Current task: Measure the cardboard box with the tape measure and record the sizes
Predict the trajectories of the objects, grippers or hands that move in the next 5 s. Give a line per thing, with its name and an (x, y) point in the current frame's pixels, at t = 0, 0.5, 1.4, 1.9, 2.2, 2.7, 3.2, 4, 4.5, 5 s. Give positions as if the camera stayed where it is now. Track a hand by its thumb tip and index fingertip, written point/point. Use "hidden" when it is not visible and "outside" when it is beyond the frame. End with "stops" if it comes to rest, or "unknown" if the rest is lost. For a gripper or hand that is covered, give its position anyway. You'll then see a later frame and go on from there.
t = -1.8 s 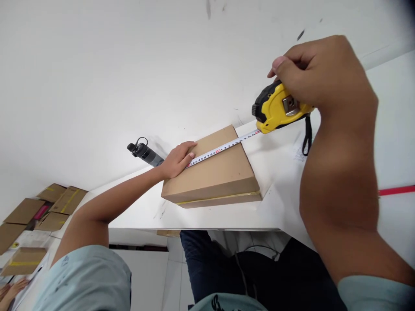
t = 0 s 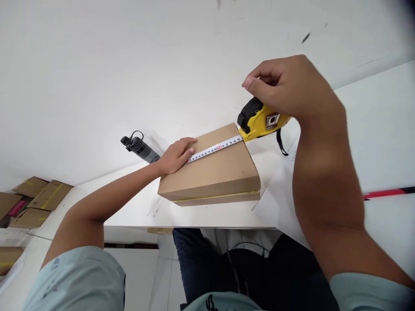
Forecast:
yellow and black tape measure: (263, 119) (259, 118) (254, 115) (255, 111) stops
red and black pen: (390, 193) (390, 193) (390, 193) (390, 193) (390, 193) (356, 184) (326, 166) (308, 127) (313, 132) (308, 135)
right hand: (247, 87)/(247, 93) (248, 78)/(250, 87) (239, 75)/(246, 82) unknown

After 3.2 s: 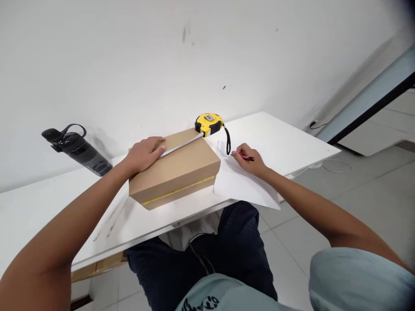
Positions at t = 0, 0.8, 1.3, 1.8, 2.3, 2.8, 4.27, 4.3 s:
red and black pen: (246, 157) (234, 137) stops
right hand: (233, 152)/(238, 153) (222, 148)/(226, 151) stops

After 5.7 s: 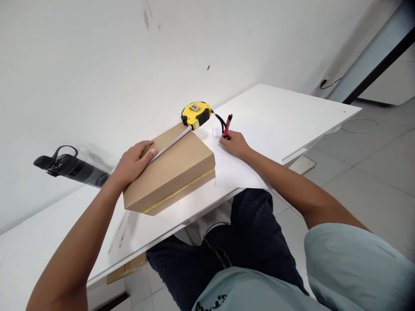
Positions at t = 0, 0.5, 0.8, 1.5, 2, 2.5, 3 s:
red and black pen: (227, 126) (228, 126) (230, 125) (227, 139) (225, 148) stops

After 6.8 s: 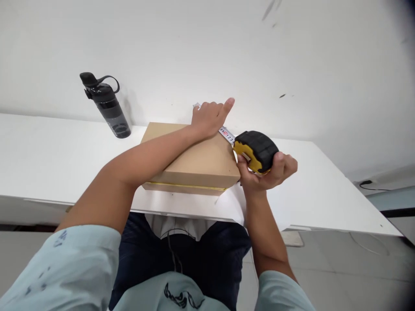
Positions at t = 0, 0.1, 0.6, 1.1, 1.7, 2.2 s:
yellow and black tape measure: (255, 151) (262, 156) (263, 171) (214, 187) (228, 229) (219, 227)
left hand: (231, 100)/(222, 122) (227, 104)/(218, 119) (230, 114)/(219, 120) (226, 122)/(223, 117) (229, 117)/(220, 118) (233, 118)/(222, 122)
right hand: (236, 160)/(274, 152) (243, 162)/(283, 153) (235, 173)/(262, 173) (196, 195)/(184, 198) (210, 229)/(201, 254) (200, 237)/(193, 253)

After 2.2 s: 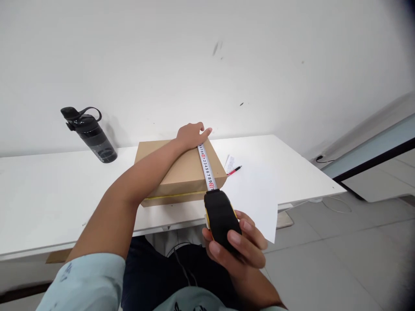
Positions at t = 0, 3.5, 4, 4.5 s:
yellow and black tape measure: (222, 219) hidden hidden (258, 121)
left hand: (211, 129)/(203, 133) (139, 133)/(144, 119) (141, 125)/(152, 129) (143, 129)/(167, 131)

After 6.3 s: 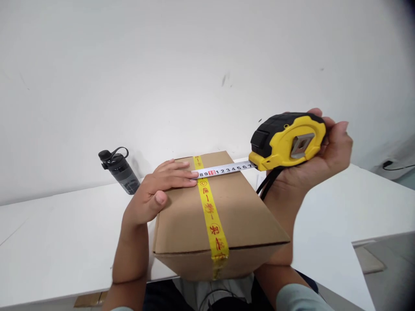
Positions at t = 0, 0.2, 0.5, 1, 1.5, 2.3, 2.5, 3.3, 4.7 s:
yellow and black tape measure: (289, 141) (286, 141) (279, 142) (251, 150) (252, 149) (281, 144) (294, 144) (284, 144) (276, 145)
left hand: (160, 196)/(199, 185) (161, 192)/(200, 185) (165, 192)/(202, 187) (165, 194)/(204, 188) (174, 187)/(203, 186) (174, 185)/(203, 183) (175, 185)/(203, 184) (167, 184)/(202, 184) (173, 171)/(182, 167)
right hand: (347, 124)/(320, 124) (341, 125)/(318, 126) (331, 128)/(308, 126) (315, 130)/(282, 138) (356, 123)/(285, 137) (389, 118)/(317, 133) (401, 118)/(328, 132) (388, 117)/(318, 136) (363, 123)/(316, 135)

